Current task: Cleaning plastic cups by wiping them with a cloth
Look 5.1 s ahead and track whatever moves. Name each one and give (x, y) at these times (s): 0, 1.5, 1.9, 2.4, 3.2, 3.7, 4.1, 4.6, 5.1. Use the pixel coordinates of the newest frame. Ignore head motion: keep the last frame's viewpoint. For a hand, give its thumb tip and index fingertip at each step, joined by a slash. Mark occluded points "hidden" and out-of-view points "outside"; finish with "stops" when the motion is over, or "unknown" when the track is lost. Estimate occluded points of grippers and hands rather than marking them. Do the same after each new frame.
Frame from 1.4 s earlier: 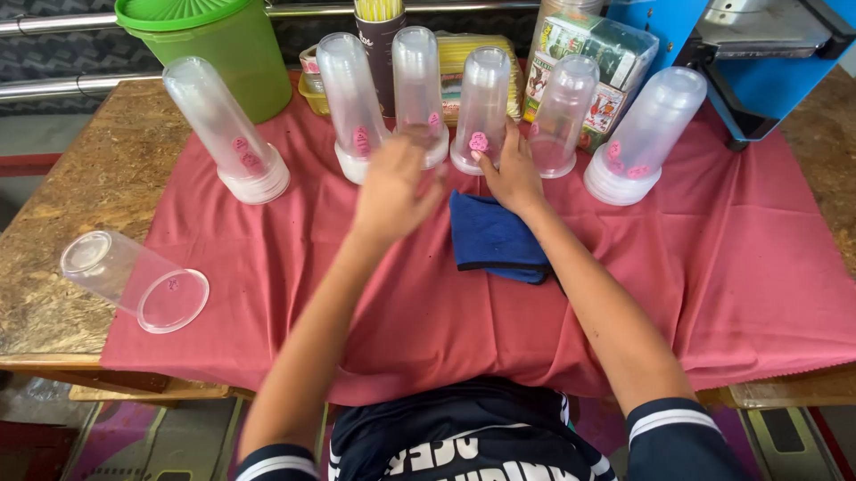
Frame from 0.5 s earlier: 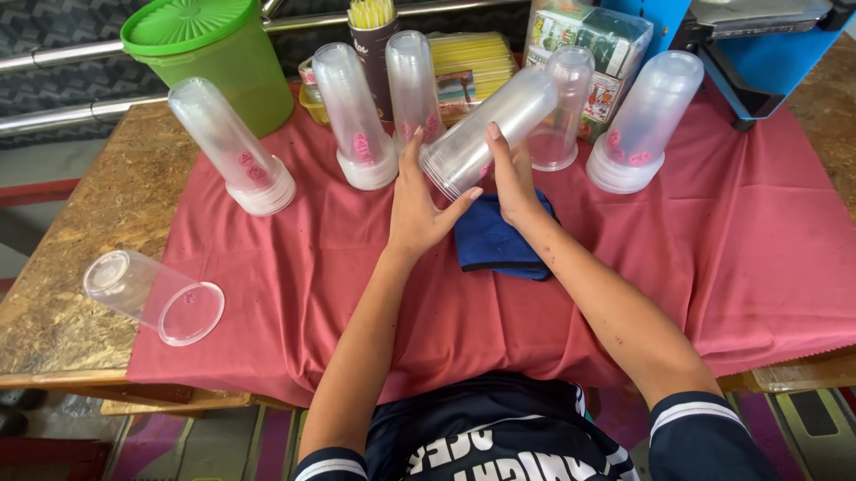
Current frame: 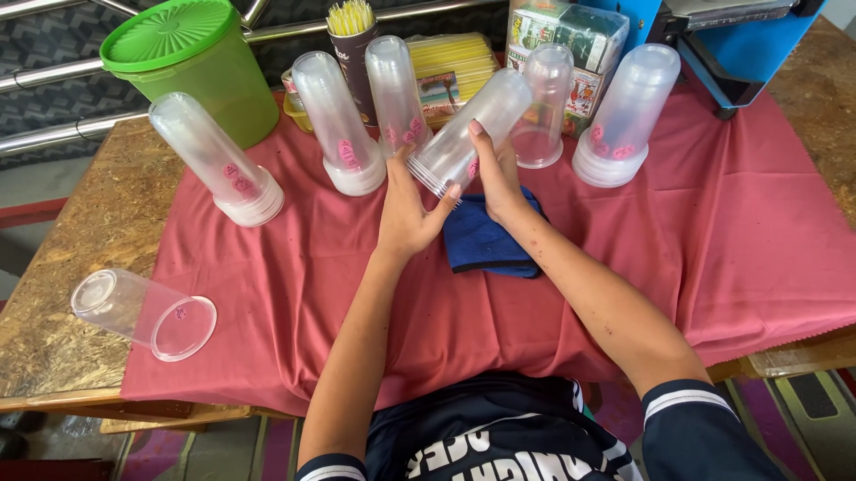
stack of clear plastic cups: (469, 132) (483, 138) (479, 135) (467, 158) (335, 95) (273, 96) (439, 147) (506, 127) (461, 126)
clear plastic cup: hidden hidden hidden (504, 121) (499, 123) (404, 206) (428, 228) stops
left hand: (459, 189)/(412, 139) (405, 145)/(454, 162) (427, 162)/(401, 135) (468, 207)/(418, 151) (388, 170)/(299, 157) (342, 188)/(267, 168) (439, 205)/(356, 194) (449, 178)/(381, 135) (410, 167)/(376, 139)
right hand: (470, 121)/(476, 109) (487, 135)/(497, 111) (492, 109)/(487, 99) (518, 89)/(505, 96) (486, 126)/(533, 89) (409, 223)/(412, 162) (441, 241)/(465, 151) (459, 162)/(483, 136) (448, 159)/(487, 109)

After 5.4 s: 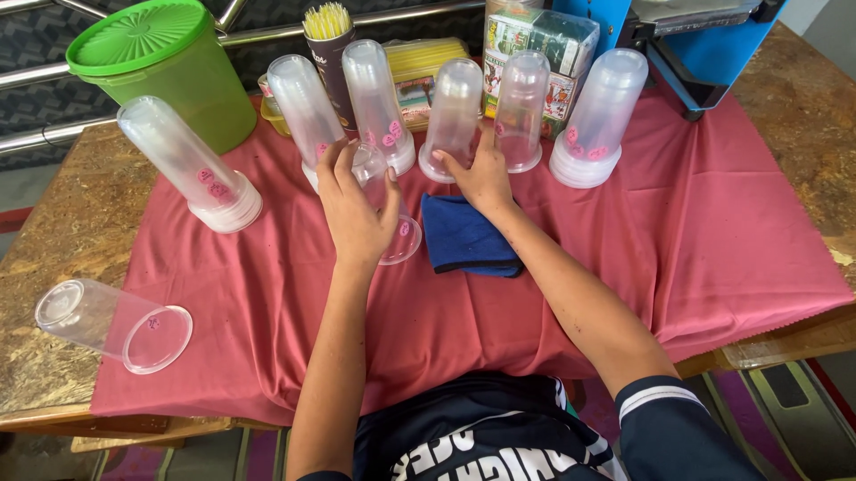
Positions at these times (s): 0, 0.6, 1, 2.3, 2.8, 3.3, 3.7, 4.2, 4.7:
stack of clear plastic cups: (451, 120) (429, 101) stops
clear plastic cup: (387, 204) (382, 198) (359, 175) (361, 143) (319, 135) (333, 137) (402, 158) (386, 155) (402, 160)
blue cloth: (469, 237) (469, 237) (469, 237) (446, 234) (422, 210) (436, 196) (450, 173) (413, 211) (430, 205)
left hand: (388, 169)/(356, 142) (368, 180)/(349, 142) (344, 170)/(307, 159) (390, 169)/(355, 153) (335, 164)/(359, 145) (360, 169)/(359, 148) (404, 178)/(377, 151) (388, 173)/(364, 145) (384, 177)/(375, 153)
right hand: (435, 153)/(474, 123) (439, 166)/(444, 157) (430, 164)/(433, 166) (420, 210)/(411, 189) (405, 206)/(397, 151) (426, 193)/(421, 137) (456, 135)/(450, 113) (414, 185)/(391, 166) (433, 181)/(414, 156)

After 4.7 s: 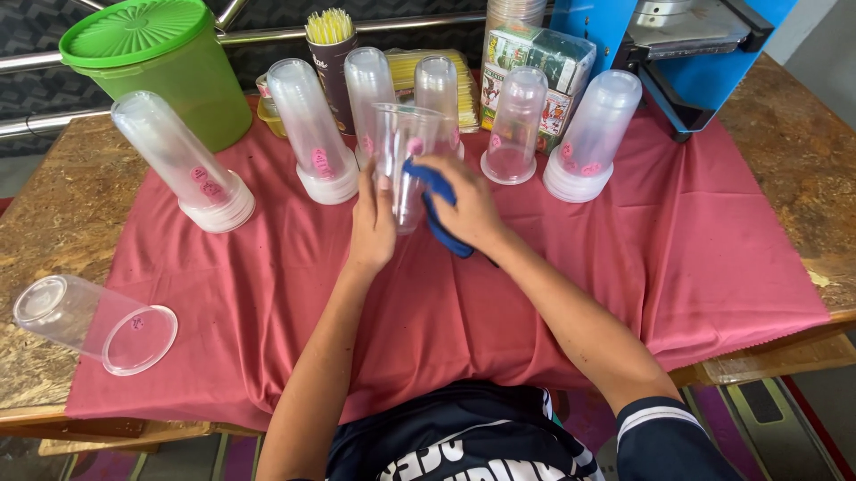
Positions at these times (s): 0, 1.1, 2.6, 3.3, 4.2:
clear plastic cup: (403, 164) (381, 169) (389, 190) (403, 199) (411, 202)
blue cloth: (440, 207) (410, 227) (414, 226) (456, 178) (438, 205)
left hand: (384, 180)/(376, 156) (357, 170)/(362, 172) (358, 166)/(367, 160) (373, 168)/(411, 192) (388, 174)/(419, 181)
right hand: (432, 186)/(416, 161) (394, 233)/(377, 221) (397, 234)/(380, 217) (448, 163)/(441, 137) (416, 194)/(411, 177)

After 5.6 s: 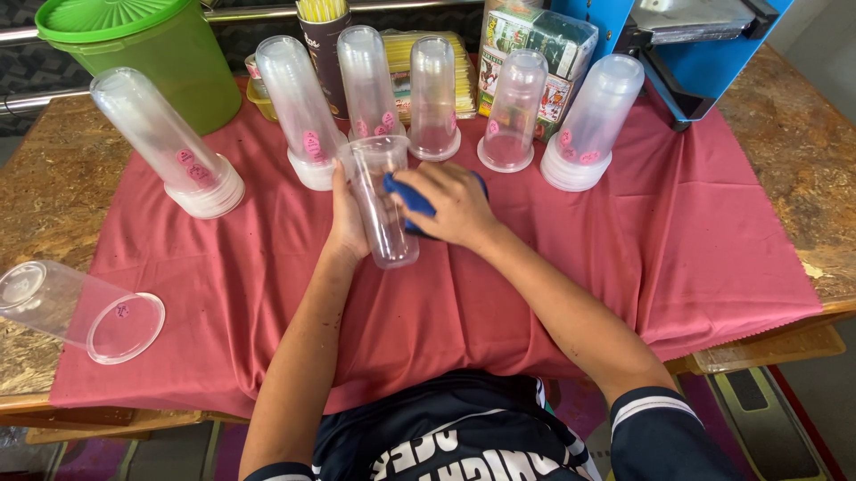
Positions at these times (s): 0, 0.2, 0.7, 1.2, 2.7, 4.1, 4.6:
clear plastic cup: (383, 200) (369, 196) (408, 217) (381, 199) (379, 195) (390, 200) (387, 201)
blue cloth: (425, 199) (413, 222) (442, 178) (421, 214) (417, 223) (432, 201) (431, 204)
left hand: (334, 158)/(394, 169) (327, 159)/(382, 164) (383, 160)/(418, 169) (345, 158)/(388, 161) (349, 151)/(401, 167) (370, 154)/(372, 161) (347, 146)/(387, 151)
right hand: (400, 203)/(394, 175) (375, 248)/(369, 217) (419, 175)/(420, 146) (383, 252)/(376, 222) (377, 247)/(371, 228) (404, 208)/(393, 178) (398, 213)/(384, 184)

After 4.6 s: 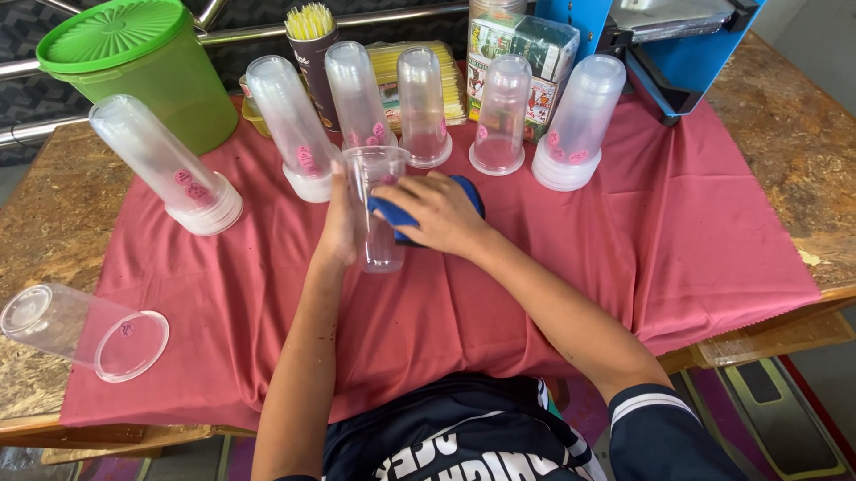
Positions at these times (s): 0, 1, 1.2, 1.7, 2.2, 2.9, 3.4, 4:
clear plastic cup: (379, 208) (355, 192) (340, 167) (376, 171) (387, 189) (382, 174) (377, 194) (378, 170)
blue cloth: (420, 210) (429, 196) (445, 181) (424, 213) (458, 184) (432, 210) (444, 189) (445, 193)
left hand: (336, 158)/(377, 160) (325, 155)/(326, 152) (375, 175)/(305, 142) (389, 202)/(351, 148) (424, 217)/(402, 159) (393, 196)/(361, 148) (421, 217)/(400, 157) (406, 196)/(365, 146)
right hand: (388, 220)/(372, 192) (397, 201)/(390, 170) (423, 161)/(431, 134) (387, 206)/(383, 185) (412, 171)/(411, 152) (385, 208)/(393, 187) (401, 182)/(406, 162) (419, 171)/(420, 148)

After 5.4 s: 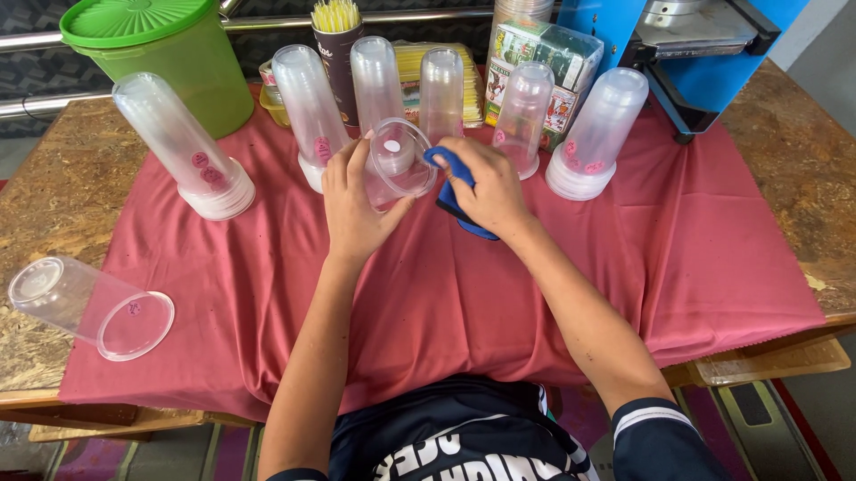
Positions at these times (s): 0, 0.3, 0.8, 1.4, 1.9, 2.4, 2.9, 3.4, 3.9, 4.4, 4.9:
clear plastic cup: (388, 164) (367, 163) (376, 165) (372, 174) (377, 179) (386, 184) (390, 185) (382, 175) (365, 168) (358, 169) (339, 152)
blue cloth: (457, 192) (447, 216) (464, 210) (455, 224) (454, 220) (460, 208) (467, 204) (467, 208) (461, 217) stops
left hand: (421, 194)/(369, 136) (407, 183)/(370, 138) (412, 188)/(380, 140) (409, 197)/(397, 147) (414, 204)/(406, 149) (421, 214)/(421, 157) (427, 213)/(423, 156) (419, 200)/(406, 147) (407, 188)/(385, 138) (401, 189)/(379, 134) (382, 166)/(298, 139)
right hand: (436, 161)/(432, 147) (414, 188)/(410, 176) (434, 189)/(425, 168) (414, 187)/(410, 178) (421, 176)/(412, 166) (439, 149)/(436, 152) (450, 150)/(457, 138) (445, 158)/(449, 146) (427, 177)/(428, 163) (419, 187)/(416, 169) (425, 175)/(423, 159)

